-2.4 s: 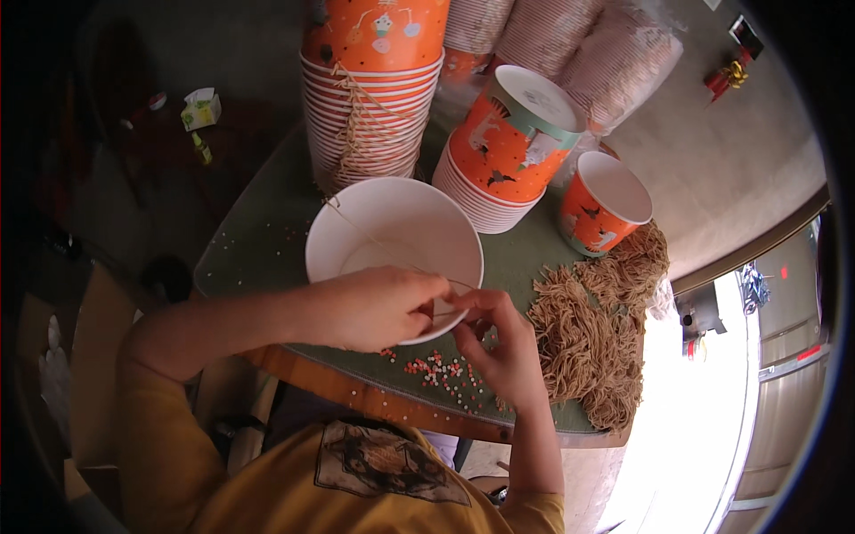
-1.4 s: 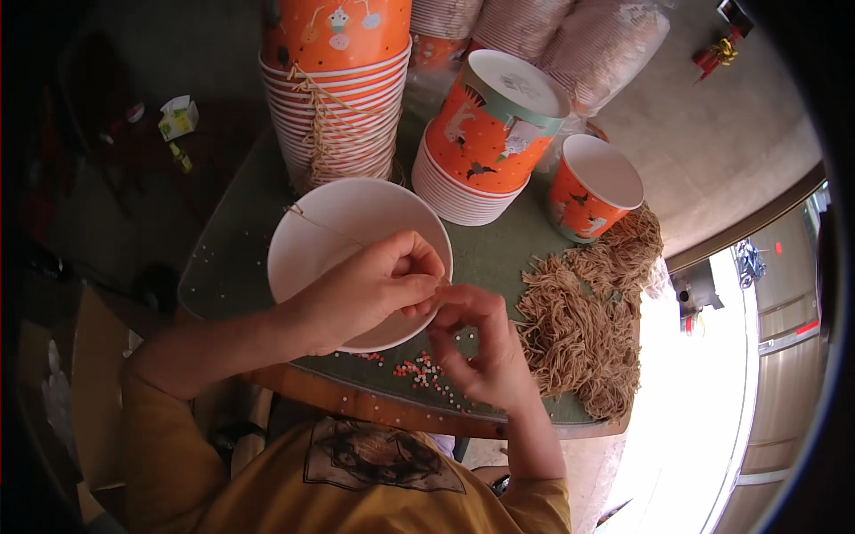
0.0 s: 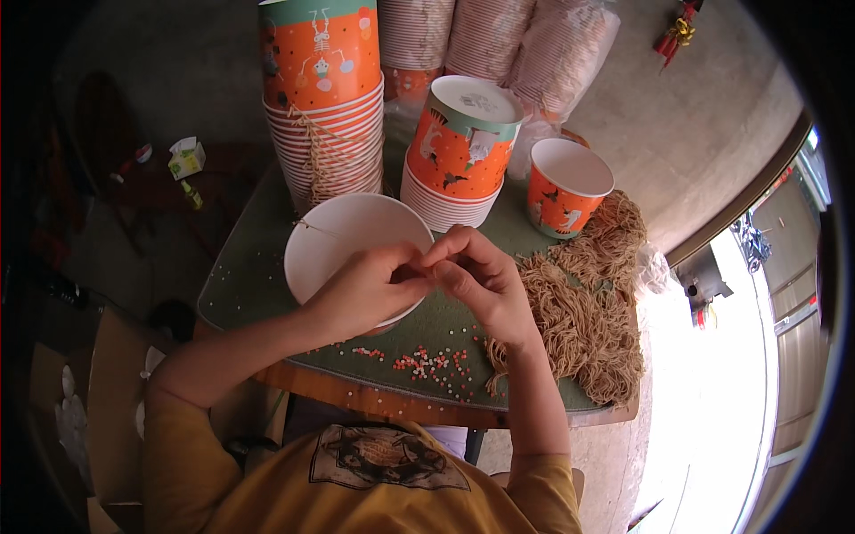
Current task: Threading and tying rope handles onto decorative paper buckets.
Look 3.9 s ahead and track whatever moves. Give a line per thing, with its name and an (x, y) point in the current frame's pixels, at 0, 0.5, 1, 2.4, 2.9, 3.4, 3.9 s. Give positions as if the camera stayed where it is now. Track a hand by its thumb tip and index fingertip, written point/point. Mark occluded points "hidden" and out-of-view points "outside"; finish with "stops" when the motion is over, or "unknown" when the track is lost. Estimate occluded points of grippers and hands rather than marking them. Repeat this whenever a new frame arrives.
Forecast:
orange paper bucket: (358, 256) (361, 263) (363, 266) (370, 272) stops
piece of brown twine: (334, 236) (340, 243) (356, 238) (367, 248) (354, 249) (348, 253) (347, 255)
left hand: (429, 283)/(431, 279) (430, 289)/(431, 287) (436, 286)/(428, 297) (430, 304)/(433, 292) (419, 287)/(429, 291) (431, 301)/(422, 293) (420, 293)/(422, 287)
right hand: (440, 268)/(430, 260) (451, 259)/(441, 251) (449, 293)/(452, 281) (437, 305)/(447, 302) (441, 301)/(446, 302) (435, 306)/(441, 303) (434, 304)/(442, 300)

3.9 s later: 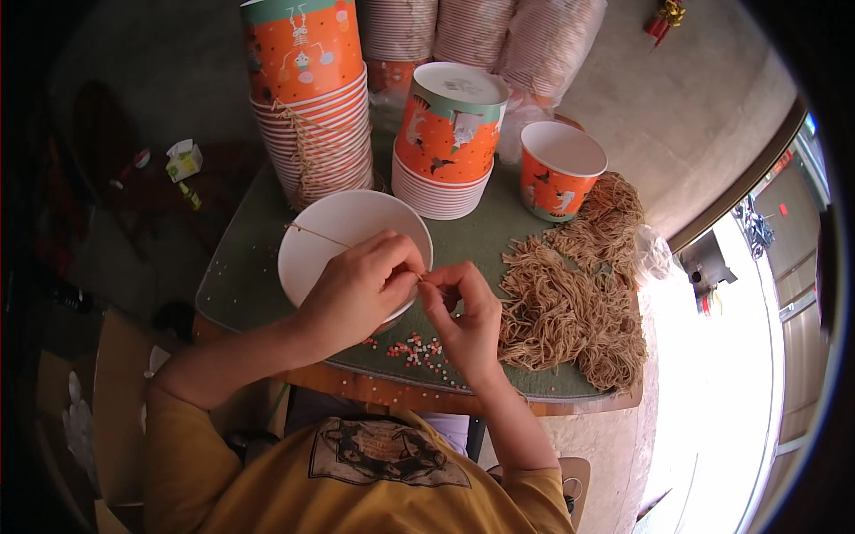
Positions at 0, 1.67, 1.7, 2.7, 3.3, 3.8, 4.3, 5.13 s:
orange paper bucket: (355, 256) (356, 257) (356, 258) (410, 233) (379, 223) (379, 221) (374, 220) outside
piece of brown twine: (334, 242) (341, 238) (340, 238) (421, 307) (392, 266) (397, 259) (391, 197) hidden
left hand: (408, 277)/(409, 270) (401, 284)/(400, 277) (400, 283)/(399, 276) (371, 326)/(362, 314) (347, 267)/(361, 271) (348, 271)/(355, 278) (334, 264)/(343, 261) (256, 15)/outside
right hand: (423, 288)/(432, 283) (438, 301)/(445, 301) (438, 303)/(445, 302) (393, 348)/(394, 336) (373, 314)/(374, 304) (372, 315)/(371, 306) (389, 290)/(382, 263) outside

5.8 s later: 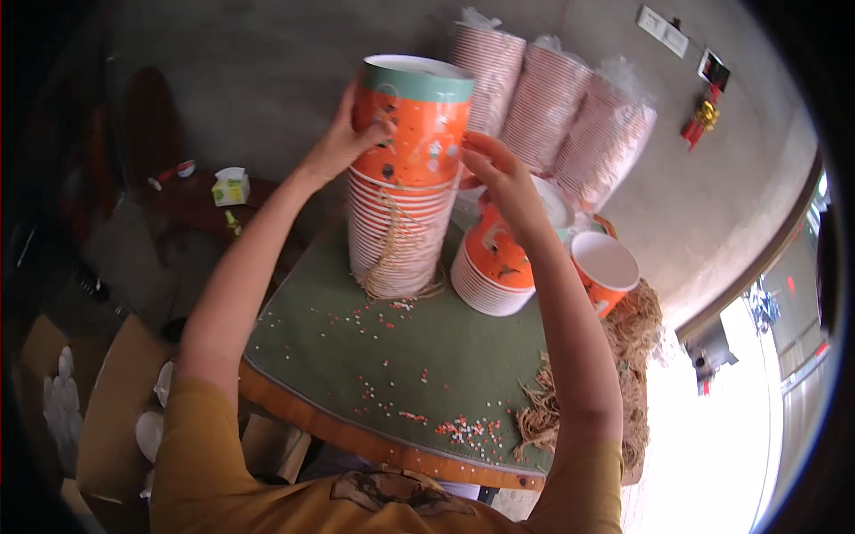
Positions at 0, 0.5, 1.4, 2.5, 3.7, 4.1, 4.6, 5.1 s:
orange paper bucket: (604, 271) (607, 281) (541, 356) (509, 357) (505, 351) (456, 354) (404, 349) (406, 345)
piece of brown twine: hidden hidden hidden (553, 416) (520, 357) (540, 406) (518, 411) (515, 419)
left hand: (394, 129)/(362, 72) (465, 259)/(481, 230) (485, 365)/(493, 357) (470, 374)/(490, 356) (507, 350)/(506, 343) (477, 353)/(481, 347) (435, 362)/(440, 341) (449, 352)/(450, 350)
right hand: (470, 153)/(463, 141) (595, 290)/(603, 273) (559, 387)/(558, 379) (494, 374)/(503, 376) (519, 364)/(527, 348) (474, 358)/(473, 336) (443, 349)/(436, 353) (447, 402)/(450, 395)

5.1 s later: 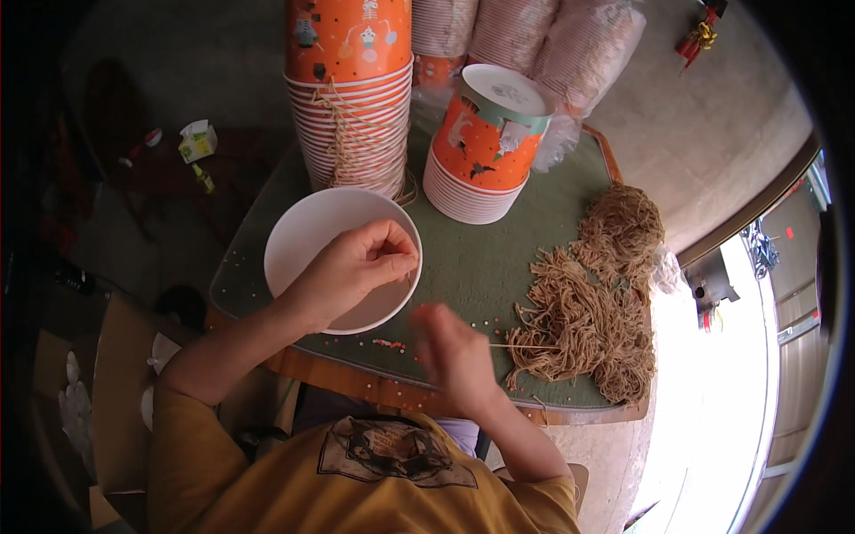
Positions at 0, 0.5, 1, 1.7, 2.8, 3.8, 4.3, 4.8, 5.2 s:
piece of brown twine: (500, 346) (417, 253) (442, 251) (441, 279) (447, 281) (425, 277) (427, 279) (420, 282) (415, 284)
left hand: (412, 266)/(414, 265) (419, 270)/(423, 277) (417, 263)/(421, 267) (413, 268)/(423, 265) (415, 286)/(443, 258) (406, 270)/(412, 261) (410, 282)/(414, 275) (407, 278)/(412, 270) (403, 278)/(410, 273)
right hand: (419, 327)/(421, 318) (431, 213)/(415, 221) (426, 278)/(438, 279) (429, 295)/(429, 279) (434, 282)/(438, 282) (429, 282)/(431, 278) (430, 283)/(429, 279) (421, 289)/(428, 285) (417, 290)/(427, 289)

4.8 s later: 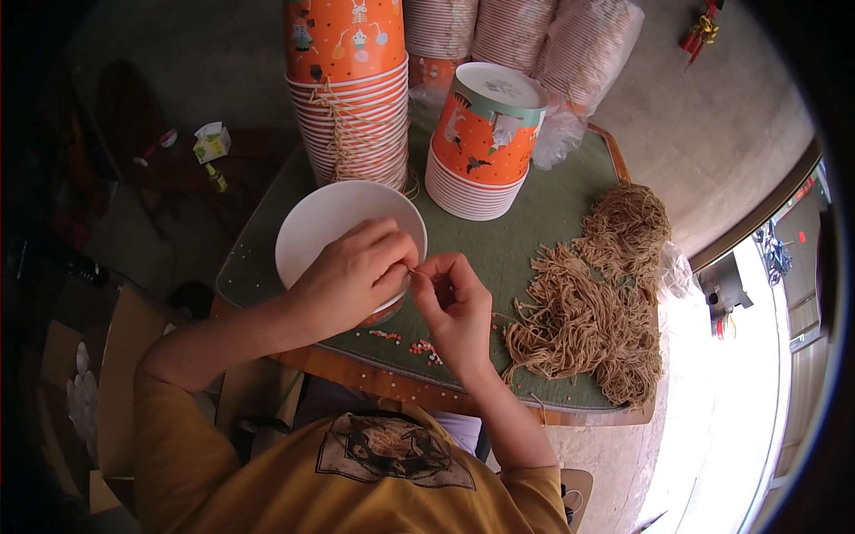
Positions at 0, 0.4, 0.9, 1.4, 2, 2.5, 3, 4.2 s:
orange paper bucket: (351, 251) (347, 250) (351, 252) (351, 250) (351, 248) (356, 240) (361, 236) (363, 237)
piece of brown twine: (414, 271) (409, 272) (414, 269) (416, 267) (419, 284) (402, 305) (378, 325) (400, 200)
left hand: (400, 266)/(405, 258) (397, 267)/(403, 262) (408, 270)/(402, 241) (407, 268)/(413, 234) (400, 264)/(412, 247) (387, 266)/(393, 256) (378, 310)/(387, 316) (321, 235)/(310, 232)
right hand: (416, 278)/(422, 275) (411, 279)/(421, 278) (424, 271)/(426, 272) (423, 280)/(429, 271) (430, 291)/(437, 294) (419, 311)/(407, 322) (367, 359)/(368, 362) (510, 222)/(500, 236)

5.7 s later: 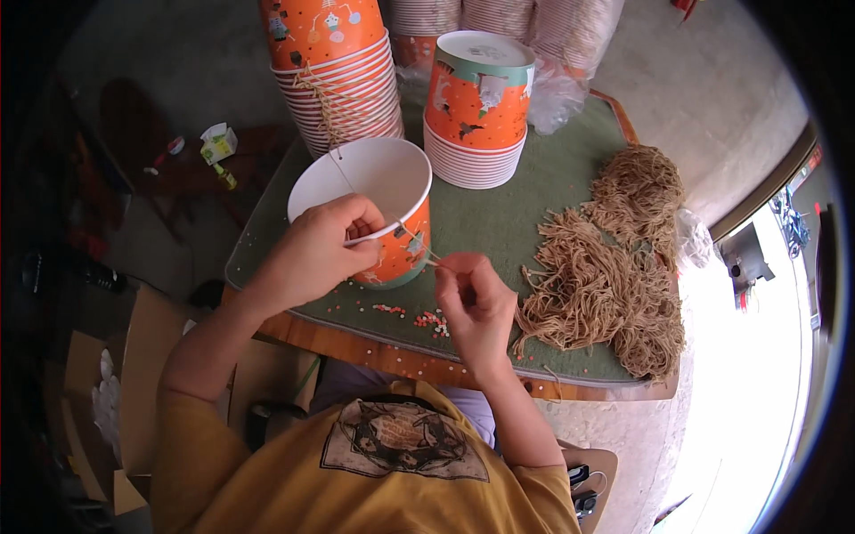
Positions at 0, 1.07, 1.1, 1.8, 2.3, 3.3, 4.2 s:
orange paper bucket: (366, 211) (378, 207) (379, 207) stops
piece of brown twine: (406, 231) (376, 181) (377, 181) (392, 200) (437, 219) (449, 224) (455, 222)
left hand: (375, 248)/(376, 238) (395, 254)/(415, 226) (396, 254)/(418, 223) (409, 257)/(427, 234) (415, 216)/(413, 214) (439, 230)/(443, 226) (449, 228)/(448, 237)
right hand: (440, 276)/(444, 272) (436, 277)/(444, 272) (429, 280)/(436, 273) (428, 261)/(436, 259) (442, 248)/(449, 239) (462, 226)/(460, 212) (448, 258)/(456, 246)

